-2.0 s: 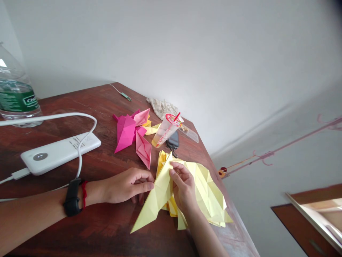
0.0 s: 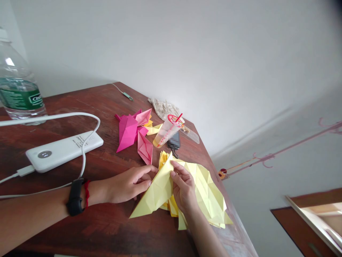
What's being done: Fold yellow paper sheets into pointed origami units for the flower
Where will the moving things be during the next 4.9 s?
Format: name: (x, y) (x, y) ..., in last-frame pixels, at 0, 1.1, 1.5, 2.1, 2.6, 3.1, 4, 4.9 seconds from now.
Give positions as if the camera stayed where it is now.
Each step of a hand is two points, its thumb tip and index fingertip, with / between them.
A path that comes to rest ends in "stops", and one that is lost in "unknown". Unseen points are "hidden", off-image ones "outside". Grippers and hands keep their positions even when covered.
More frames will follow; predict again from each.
pale yellow folded origami paper: (157, 190) (156, 191) (155, 189) (157, 184) (156, 170) (147, 172) (155, 175) (157, 184)
left hand: (156, 185)/(162, 179) (155, 190)/(162, 176) (160, 190)/(166, 180) (157, 190)/(159, 183) (153, 177)/(154, 169) (157, 173)/(154, 170) (150, 164)/(158, 155) (156, 173)/(160, 166)
right hand: (171, 173)/(172, 163) (170, 177)/(166, 161) (172, 180)/(166, 161) (176, 176)/(171, 161) (176, 168)/(168, 170) (169, 172)/(162, 167) (172, 174)/(165, 160) (167, 177)/(164, 160)

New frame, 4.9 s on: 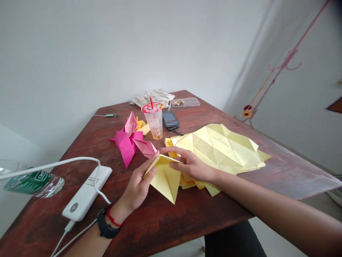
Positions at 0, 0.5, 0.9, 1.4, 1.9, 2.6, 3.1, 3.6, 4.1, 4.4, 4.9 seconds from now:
pale yellow folded origami paper: (165, 176) (165, 176) (167, 171) (165, 166) (163, 161) (162, 166) (163, 164) (166, 160) (163, 160) (158, 160) (157, 160)
left hand: (158, 168)/(162, 158) (156, 167)/(160, 155) (155, 172)/(165, 161) (153, 170)/(161, 161) (151, 174)/(161, 160) (159, 167)/(153, 153) (158, 167)/(156, 158) (166, 179)/(165, 167) (161, 172)/(162, 165) (156, 166)/(159, 163) (148, 160)/(158, 163)
right hand: (169, 166)/(160, 151) (169, 163)/(159, 153) (172, 159)/(164, 158) (173, 153)/(167, 150) (175, 150)/(171, 150) (169, 161)/(167, 147) (168, 166)/(165, 153) (170, 156)/(169, 144) (170, 158)/(168, 144) (172, 154)/(170, 144) (170, 158)/(174, 154)

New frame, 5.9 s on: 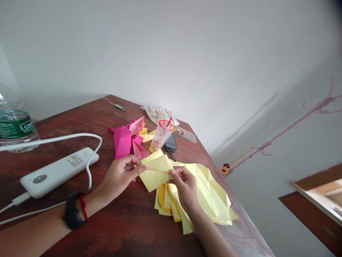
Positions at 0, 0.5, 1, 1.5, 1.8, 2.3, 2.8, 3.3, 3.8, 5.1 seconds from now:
pale yellow folded origami paper: (156, 170) (154, 171) (148, 185) (146, 190) (144, 191) (145, 192) (145, 192) (145, 192) (145, 192) (154, 189)
left hand: (147, 168)/(141, 169) (146, 164)/(139, 164) (152, 176)/(152, 166) (152, 172)/(151, 178) (152, 174)/(151, 179) (152, 173)/(150, 179) (151, 172)/(150, 179) (151, 172)/(150, 179) (150, 170)/(150, 180) (153, 203)/(157, 173)
right hand: (171, 171)/(172, 176) (171, 172)/(173, 172) (165, 178)/(167, 177) (161, 181)/(163, 179) (161, 182)/(161, 181) (160, 183)/(161, 182) (160, 182)/(161, 182) (160, 183)/(161, 182) (161, 181)/(160, 181) (169, 174)/(169, 175)

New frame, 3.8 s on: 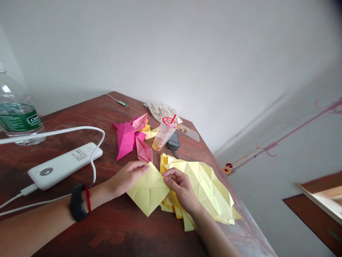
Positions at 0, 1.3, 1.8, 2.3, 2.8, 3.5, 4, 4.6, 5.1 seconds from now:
pale yellow folded origami paper: (149, 188) (157, 185) (157, 181) (158, 177) (158, 180) (161, 187) (160, 191) (167, 185) (169, 181)
left hand: (153, 167)/(153, 176) (156, 199)/(160, 169) (153, 193)/(160, 170) (156, 183)/(161, 171) (156, 184)/(158, 185) (158, 189)/(158, 193) (160, 193)/(155, 198) (158, 181)/(150, 195) (157, 179)/(146, 193)
right hand: (164, 178)/(164, 178) (173, 171)/(173, 172) (174, 172)/(173, 171) (171, 176)/(171, 167) (173, 170)/(172, 173) (176, 171)/(175, 175) (166, 183)/(165, 191) (171, 176)/(171, 195) (174, 174)/(172, 191)

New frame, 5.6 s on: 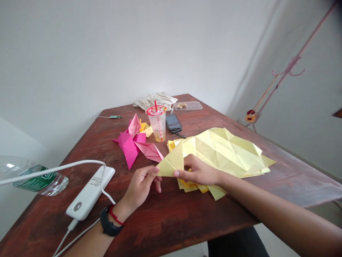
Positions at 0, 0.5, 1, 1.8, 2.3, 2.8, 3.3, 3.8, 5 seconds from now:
pale yellow folded origami paper: (173, 163) (171, 154) (169, 152) (169, 153) (167, 155) (166, 159) (166, 168) (163, 176) (162, 171)
left hand: (159, 167)/(160, 182) (159, 164)/(160, 177) (157, 164)/(156, 179) (154, 162)/(159, 175) (155, 163)/(158, 179) (159, 167)/(163, 173) (164, 174)/(165, 170) (166, 178)/(168, 173) (156, 167)/(160, 159)
right hand: (173, 178)/(179, 181) (174, 165)/(185, 177) (175, 159)/(183, 173) (177, 158)/(186, 172) (178, 158)/(186, 174) (178, 161)/(187, 176) (176, 168)/(189, 183) (174, 172)/(185, 185) (175, 178)/(160, 158)

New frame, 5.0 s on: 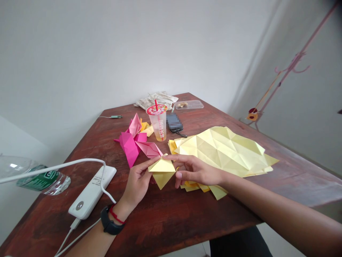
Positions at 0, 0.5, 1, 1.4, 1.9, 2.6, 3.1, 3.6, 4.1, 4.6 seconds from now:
pale yellow folded origami paper: (162, 171) (165, 169) (167, 168) (165, 170) (166, 174) (175, 199) (172, 193) (161, 159) (162, 156) (156, 160)
left hand: (157, 166)/(161, 158) (159, 169)/(162, 157) (158, 173)/(164, 158) (165, 171)/(164, 167) (165, 169)/(161, 160) (173, 181)/(172, 194) (167, 174)/(167, 186) (138, 153)/(143, 154) (143, 154)/(140, 151) (157, 164)/(152, 152)
right hand: (176, 177)/(161, 157) (174, 174)/(162, 159) (177, 164)/(167, 161) (174, 170)/(166, 167) (172, 172)/(168, 173) (171, 182)/(176, 185) (172, 173)/(177, 178) (184, 145)/(186, 150) (188, 141)/(190, 146) (182, 146)/(184, 151)

